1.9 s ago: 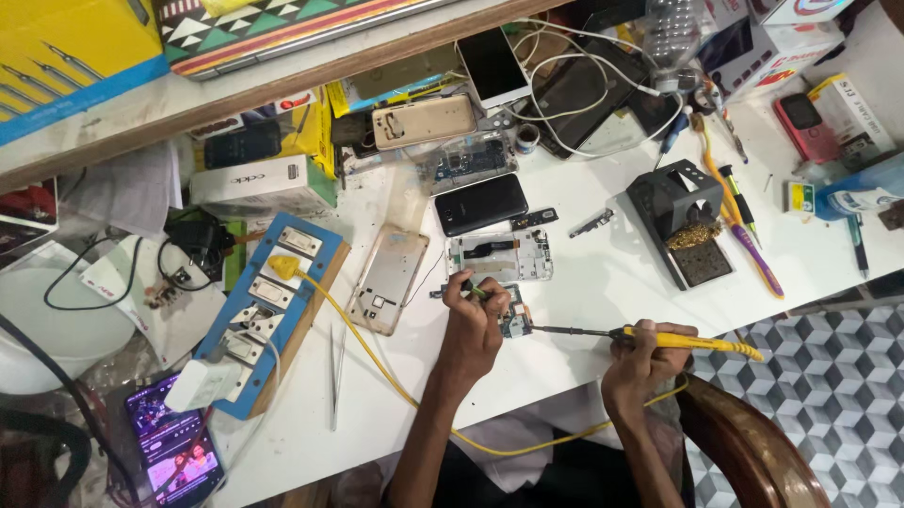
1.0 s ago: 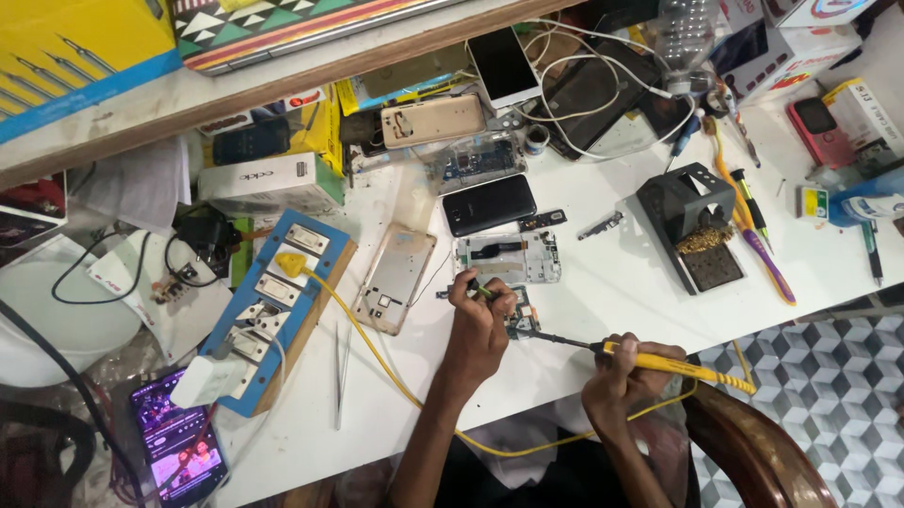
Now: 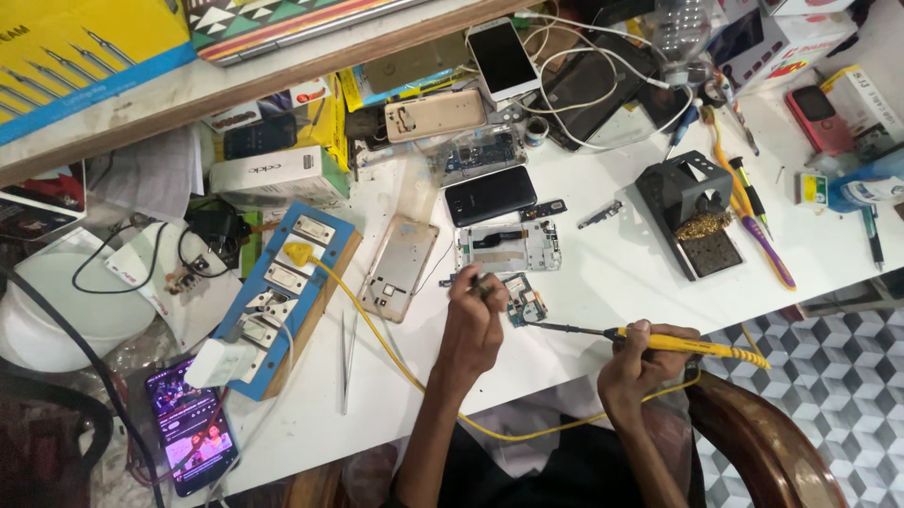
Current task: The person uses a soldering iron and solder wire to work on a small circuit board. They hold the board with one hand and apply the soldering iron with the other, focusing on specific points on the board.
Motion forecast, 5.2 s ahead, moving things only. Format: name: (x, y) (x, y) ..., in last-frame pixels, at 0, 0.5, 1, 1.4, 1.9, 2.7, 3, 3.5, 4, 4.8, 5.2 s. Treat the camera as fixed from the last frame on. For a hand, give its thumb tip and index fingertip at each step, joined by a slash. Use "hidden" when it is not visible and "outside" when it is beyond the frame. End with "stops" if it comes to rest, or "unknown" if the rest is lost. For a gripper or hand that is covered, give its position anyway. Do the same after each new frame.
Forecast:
small green circuit board: (521, 301) (518, 302) (520, 305) (504, 307) (497, 314) (501, 311) stops
green and black screwdriver: (480, 286) (482, 261) (491, 269) (464, 280) (444, 280) (464, 293) (466, 295) (462, 300) (472, 302) (460, 299) (463, 300)
left hand: (492, 297)/(479, 273) (501, 271)/(485, 241) (503, 284)/(490, 250) (483, 289)/(465, 262) (465, 282)/(445, 259) (483, 298)/(459, 279) (488, 298)/(462, 279) (482, 302)/(456, 282) (491, 307)/(464, 293) (482, 301)/(455, 285) (485, 303)/(462, 292)
right hand: (642, 325)/(646, 330) (637, 325)/(642, 331) (630, 328)/(636, 332) (650, 328)/(656, 333) (633, 325)/(641, 329) (650, 326)/(655, 330) (637, 323)/(639, 326) (640, 322)/(647, 326) (653, 322)/(656, 330) (669, 328)/(660, 336) (658, 324)/(656, 330)

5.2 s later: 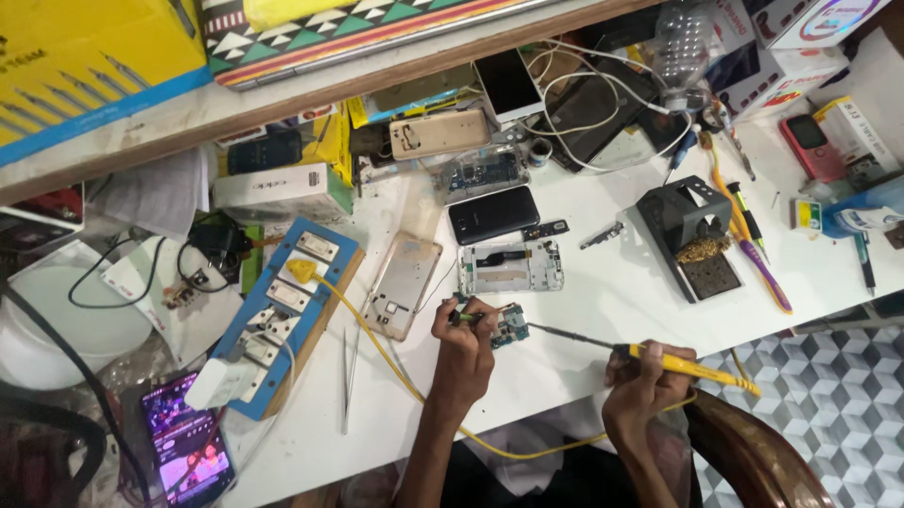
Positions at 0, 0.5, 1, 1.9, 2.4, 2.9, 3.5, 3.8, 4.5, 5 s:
yellow soldering iron: (651, 357) (642, 359) (643, 359) (626, 358) (640, 354) (641, 349) (635, 351) (642, 352) (649, 344) (633, 355)
green and black screwdriver: (465, 317) (463, 317) (461, 314) (443, 308) (466, 293) (466, 294) (463, 301) (463, 302) (466, 310) (466, 311)
left hand: (486, 321)/(464, 310) (489, 318)/(482, 315) (486, 317)/(456, 300) (466, 301)/(450, 291) (484, 296)/(465, 270) (486, 296)/(467, 274) (487, 303)/(462, 280) (488, 305)/(460, 284) (489, 312)/(465, 294) (489, 312)/(462, 293)
right hand: (657, 344)/(654, 350) (643, 344)/(643, 349) (643, 342)/(645, 349) (631, 342)/(629, 349) (636, 339)/(640, 347) (637, 333)/(639, 341) (633, 336)/(636, 341) (639, 336)/(641, 343) (647, 330)/(651, 335) (628, 340)/(628, 344)

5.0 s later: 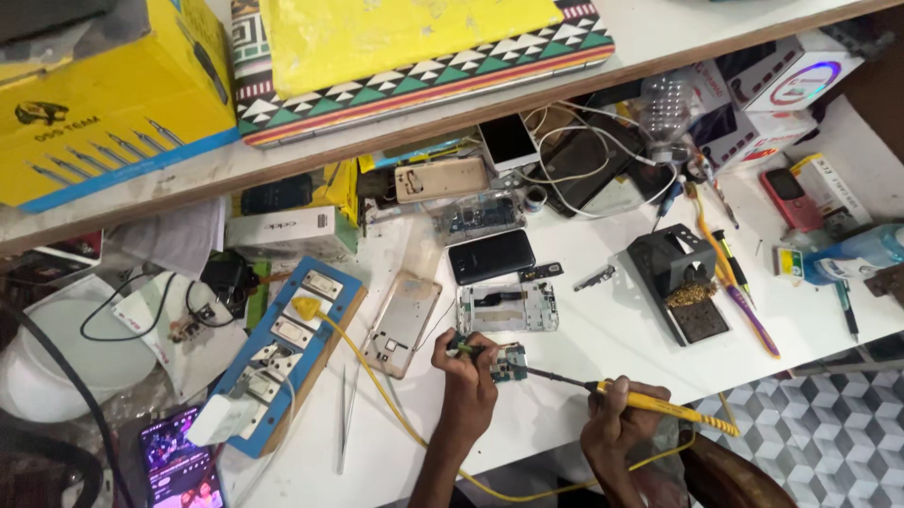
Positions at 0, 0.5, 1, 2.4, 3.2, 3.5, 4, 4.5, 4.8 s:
yellow soldering iron: (629, 397) (630, 401) (635, 400) (631, 416) (642, 406) (642, 401) (634, 409) (631, 413) (626, 417)
right hand: (623, 381)/(624, 386) (624, 385)/(630, 389) (629, 382)/(633, 388) (612, 393)/(624, 395) (643, 388)/(646, 395) (640, 385)/(639, 391) (625, 384)/(626, 394) (616, 390)/(622, 400) (611, 395)/(623, 399)

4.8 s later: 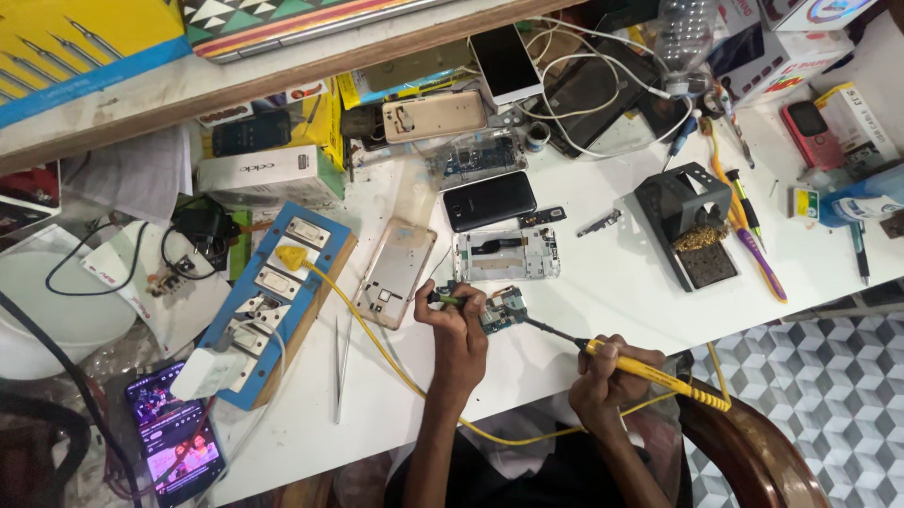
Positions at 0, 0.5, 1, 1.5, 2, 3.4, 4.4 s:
yellow soldering iron: (624, 363) (623, 367) (633, 370) (640, 358) (644, 348) (642, 352) (631, 351)
right hand: (610, 342)/(623, 346) (603, 347)/(623, 351) (619, 348)/(632, 354) (640, 341)/(640, 348) (645, 333)/(648, 336) (642, 335)/(641, 342) (621, 329)/(622, 338)

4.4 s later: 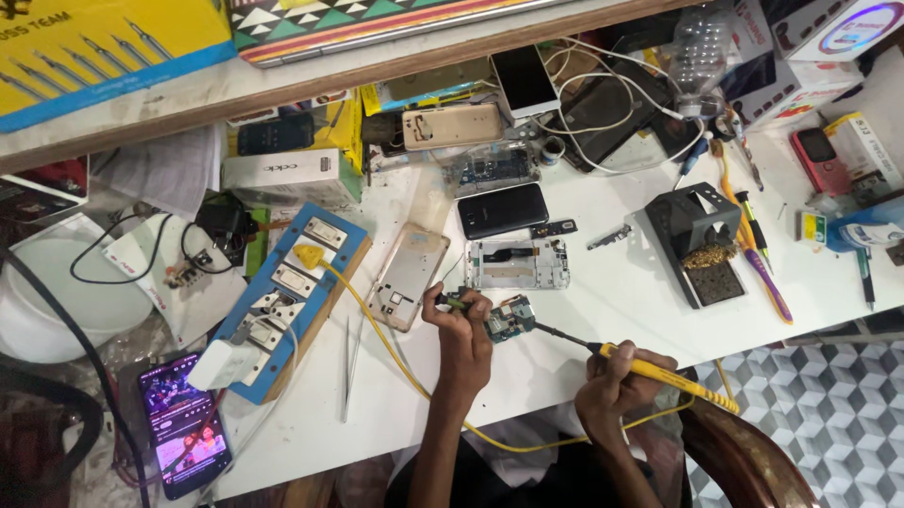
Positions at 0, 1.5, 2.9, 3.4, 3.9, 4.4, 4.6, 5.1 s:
yellow soldering iron: (636, 365) (634, 382) (651, 374) (645, 367) (648, 357) (648, 366) (646, 365) (657, 366)
green and black screwdriver: (453, 302) (458, 305) (463, 287) (462, 285) (466, 291) stops
left hand: (478, 306)/(452, 287) (478, 312)/(456, 296) (483, 297)/(458, 268) (481, 291)/(459, 264) (482, 298)/(463, 274) stops
right hand: (626, 343)/(626, 352) (613, 358)/(605, 380) (647, 354)/(651, 364) (640, 353)/(635, 360) (640, 343)/(646, 346) (649, 347)/(662, 350) (641, 347)/(654, 350) (662, 348)/(663, 356)

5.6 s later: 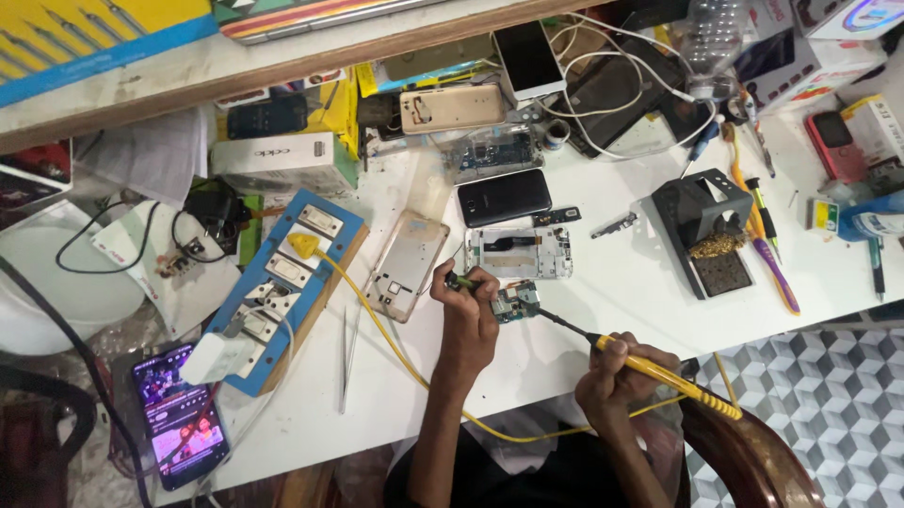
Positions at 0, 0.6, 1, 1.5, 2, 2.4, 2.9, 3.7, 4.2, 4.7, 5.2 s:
yellow soldering iron: (636, 360) (652, 352) (651, 317) (648, 326) (645, 333) (639, 330) (638, 336) (648, 329) (648, 327) (640, 313) (646, 334)
green and black screwdriver: (463, 282) (464, 281) (468, 282) (467, 283) (467, 284) (471, 285) (482, 292) (480, 295) stops
left hand: (483, 289)/(460, 266) (483, 289)/(461, 266) (485, 287)/(464, 266) (485, 288)/(464, 269) (488, 289)/(465, 271) (490, 292)/(474, 276) (495, 296)/(495, 302) (494, 295)/(485, 290) (495, 295)/(494, 296) (496, 294)/(498, 301) (494, 293)/(474, 280)
right hand: (620, 337)/(641, 343) (648, 332)/(653, 344) (651, 299)/(661, 306) (642, 312)/(670, 308) (635, 316)/(643, 322) (628, 314)/(637, 320) (631, 322)/(643, 326) (644, 311)/(647, 318) (644, 309)/(652, 317) (634, 297)/(643, 305) (642, 316)/(650, 321)

